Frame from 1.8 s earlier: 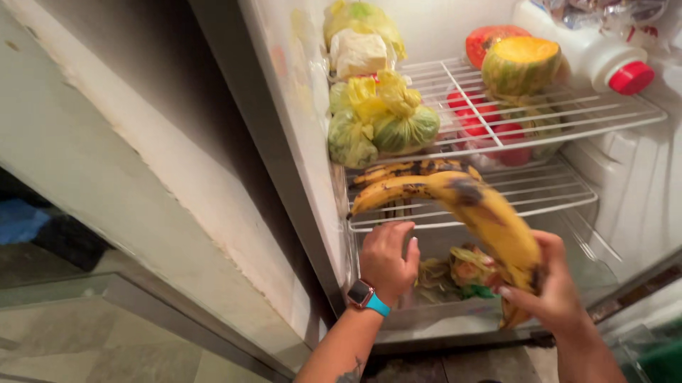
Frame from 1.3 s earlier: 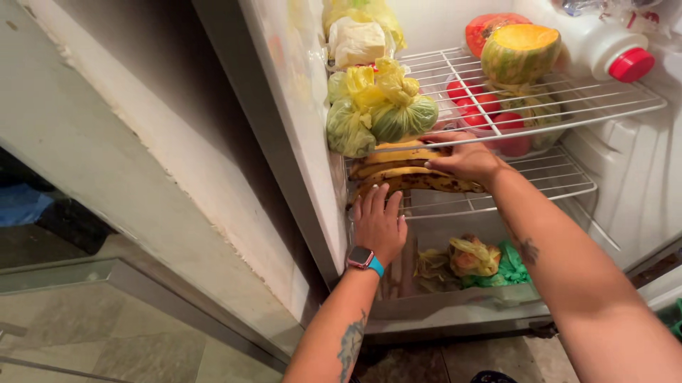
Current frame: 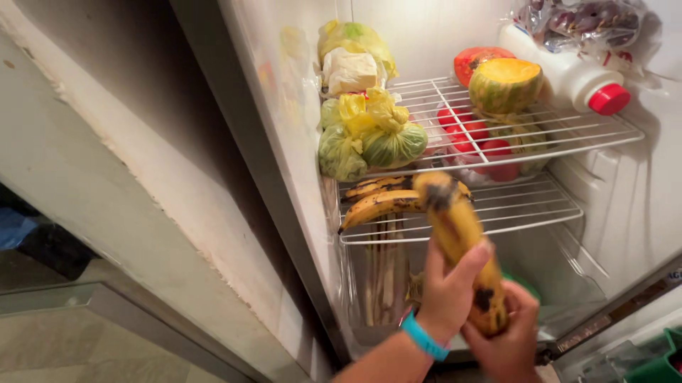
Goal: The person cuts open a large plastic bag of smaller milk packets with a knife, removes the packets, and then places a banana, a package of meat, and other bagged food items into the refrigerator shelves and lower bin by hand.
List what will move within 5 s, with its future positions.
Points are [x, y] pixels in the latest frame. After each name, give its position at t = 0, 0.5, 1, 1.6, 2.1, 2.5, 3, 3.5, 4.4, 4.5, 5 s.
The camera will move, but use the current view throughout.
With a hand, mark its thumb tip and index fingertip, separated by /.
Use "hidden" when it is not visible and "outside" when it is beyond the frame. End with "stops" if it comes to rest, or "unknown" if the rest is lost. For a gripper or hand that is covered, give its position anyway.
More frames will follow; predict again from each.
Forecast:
yellow plantain with black marks: [462, 243] [454, 78] [445, 83] [453, 102] stops
yellow plantain with black marks: [389, 203] [389, 203] [389, 203] [413, 202] [462, 221] [608, 184] [439, 77] [418, 89] [419, 111] stops
yellow plantain with black marks: [386, 185] [386, 185] [386, 185] [386, 185] [386, 185] [386, 185] [386, 185] [386, 185] [373, 185] [372, 184] [405, 196]
left hand: [475, 238]/[457, 223] [437, 184]/[445, 161] [427, 188]/[450, 162] [423, 185]/[448, 163] [453, 215]/[445, 159] [444, 204]/[446, 163] [436, 198]/[447, 164] [427, 194]/[446, 162] [420, 189]/[446, 161] [419, 190]/[446, 160] [424, 201]/[444, 162]
right hand: [459, 309]/[500, 277] [460, 123]/[474, 80] [453, 112]/[454, 83] [428, 213]/[441, 184] [468, 247]/[489, 215] [564, 245]/[586, 230] [442, 111]/[465, 66] [425, 118]/[414, 100] [429, 193]/[449, 171] [422, 192]/[444, 171] [431, 208]/[444, 201]

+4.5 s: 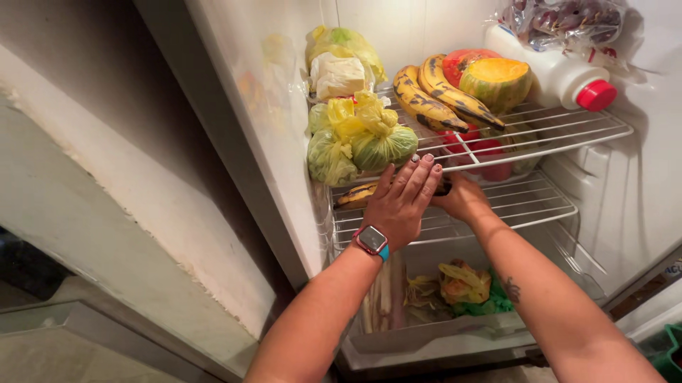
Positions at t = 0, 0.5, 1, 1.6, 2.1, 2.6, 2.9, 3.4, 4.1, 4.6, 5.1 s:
yellow plantain with black marks: [364, 194] [400, 204] [564, 245] [402, 90] [381, 90] [387, 103] stops
clear package of sausages: hidden hidden hidden hidden hidden hidden hidden hidden [425, 199] [464, 246] [489, 179]
left hand: [415, 197]/[442, 165] [420, 209]/[440, 167] [449, 231]/[435, 173] [439, 215]/[438, 174] [431, 215]/[436, 174] [416, 220]/[432, 188] [412, 247]/[413, 213] [392, 178]/[393, 180] [406, 196]/[394, 199] [450, 271]/[432, 266] [475, 204]/[451, 205]
right hand: [418, 198]/[440, 176] [428, 216]/[442, 208] [609, 315]/[626, 270] [418, 122]/[424, 81] [417, 134]/[387, 108] [433, 149]/[399, 109] [442, 201]/[441, 196] [431, 160]/[428, 169] [445, 188]/[440, 183] [508, 270]/[504, 240] [548, 202]/[527, 171]

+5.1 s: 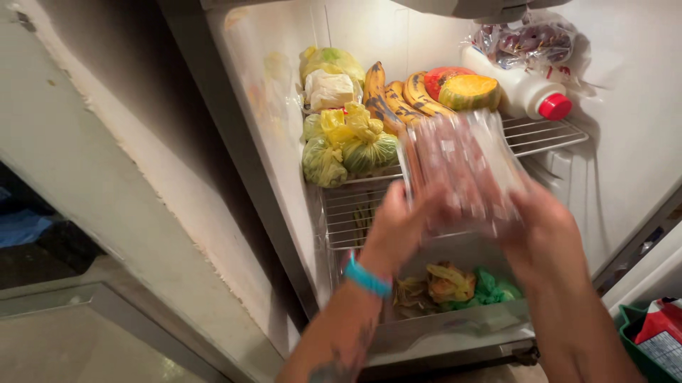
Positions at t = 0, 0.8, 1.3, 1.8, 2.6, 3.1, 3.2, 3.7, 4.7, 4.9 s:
clear package of sausages: [460, 172] [418, 93] [415, 94] hidden hidden hidden hidden hidden hidden hidden
yellow bag of carrots: [450, 284] [450, 284] [450, 284] [450, 284] [450, 284] [441, 298] [438, 296] [372, 261] [334, 211] [338, 214]
left hand: [445, 189]/[430, 197] [415, 115]/[397, 108] [416, 140]/[393, 102] [409, 308]/[404, 294] [415, 352]/[414, 353] [419, 349]/[416, 338] [423, 346]/[414, 324] [422, 285]/[364, 251] [349, 241]/[353, 223] [346, 247]/[349, 228]
right hand: [510, 191]/[494, 167] [456, 88]/[460, 91] [467, 88]/[464, 108] [467, 274]/[466, 272] [436, 316]/[446, 314] [457, 294]/[461, 296] [453, 283]/[455, 284] [427, 240]/[420, 247] [355, 218]/[352, 194] [363, 229]/[360, 203]

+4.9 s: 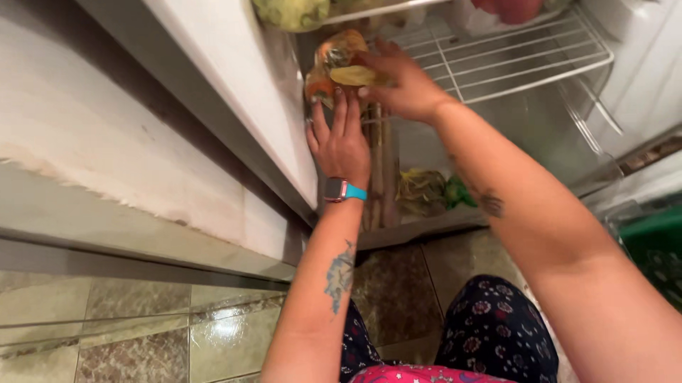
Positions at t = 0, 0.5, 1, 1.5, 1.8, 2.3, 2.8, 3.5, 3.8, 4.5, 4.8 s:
yellow bag of carrots: [339, 68] [364, 68] stops
green bag of round produce: [460, 191] [482, 183] [490, 178] [498, 169] [499, 160] [460, 49] [473, 60] [456, 55] [453, 62] [453, 59] [441, 72]
left hand: [347, 118]/[350, 92] [429, 141]/[419, 119] [456, 194]/[460, 191] [461, 193]/[459, 175] [471, 196]/[444, 140] [409, 94]/[410, 51] [458, 93]/[467, 53] [430, 99]/[450, 80] [449, 114]/[452, 84] [457, 102]/[484, 80] [423, 141]/[456, 120]
right hand: [368, 92]/[363, 52] [481, 173]/[480, 165] [506, 189]/[507, 188] [520, 148]/[519, 146] [541, 130]/[542, 128] [499, 57]/[513, 38] [465, 121]/[504, 38] [460, 81]/[470, 43] [470, 103]/[485, 53] [481, 111]/[525, 56] [495, 126]/[524, 88]

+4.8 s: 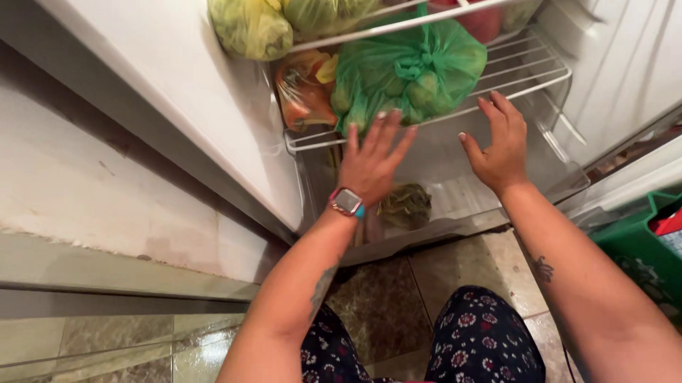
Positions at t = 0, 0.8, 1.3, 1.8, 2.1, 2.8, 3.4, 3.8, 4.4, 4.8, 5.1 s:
yellowish bag of dark vegetables: [406, 205] [394, 208] [443, 180] [382, 174] [412, 174] [530, 46] [517, 42] [516, 60] stops
clear plastic crisper drawer: [439, 191] [439, 191] [439, 191] [439, 191] [439, 191] [439, 191] [439, 191] [439, 191] [444, 200] [444, 209] [444, 206]
left hand: [391, 152]/[419, 130] [377, 188]/[377, 178] [374, 188]/[375, 175] [433, 197]/[360, 139] [408, 165]/[391, 139] [494, 112]/[498, 61] [473, 112]/[491, 95] [427, 150]/[443, 108] [409, 250]/[413, 248] [402, 270]/[412, 267] [403, 270]/[411, 266]
right hand: [460, 135]/[484, 97] [391, 214]/[394, 196] [446, 170]/[460, 174] [392, 176]/[407, 149] [476, 169]/[486, 144] [563, 60]/[580, 46] [520, 70]/[556, 40] [500, 109]/[548, 80] [491, 207]/[500, 187] [509, 242]/[512, 242] [472, 239]/[470, 224]

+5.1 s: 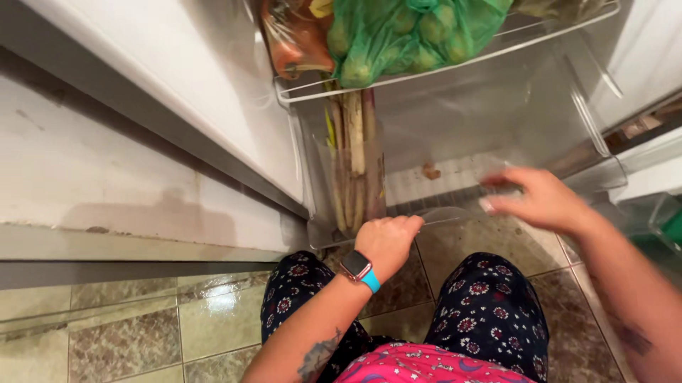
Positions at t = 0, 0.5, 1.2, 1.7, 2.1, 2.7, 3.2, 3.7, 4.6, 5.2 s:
clear plastic crisper drawer: [453, 165] [452, 155] [440, 147] [440, 147] [440, 147] [440, 147] [440, 147] [440, 147] [455, 144] [448, 143]
bunch of long green onions: [353, 154] [347, 146] [338, 145] [352, 133] [327, 144] [329, 147] [332, 144] [342, 141] stops
left hand: [404, 232]/[413, 229] [384, 237]/[366, 185] [382, 225]/[367, 186] [382, 225]/[366, 182] [390, 227]/[366, 184] [387, 227]/[364, 194] [387, 226]/[367, 189] [388, 230]/[371, 193] [372, 223]/[371, 220] [419, 217]/[401, 205]
right hand: [481, 201]/[480, 184] [343, 106]/[367, 107] [338, 134]/[359, 118] [338, 100]/[347, 97] [299, 98]/[319, 95] [302, 115]/[322, 113] [296, 115]/[316, 121] [351, 136]/[359, 124] [510, 187]/[510, 176] [438, 162]/[436, 158]

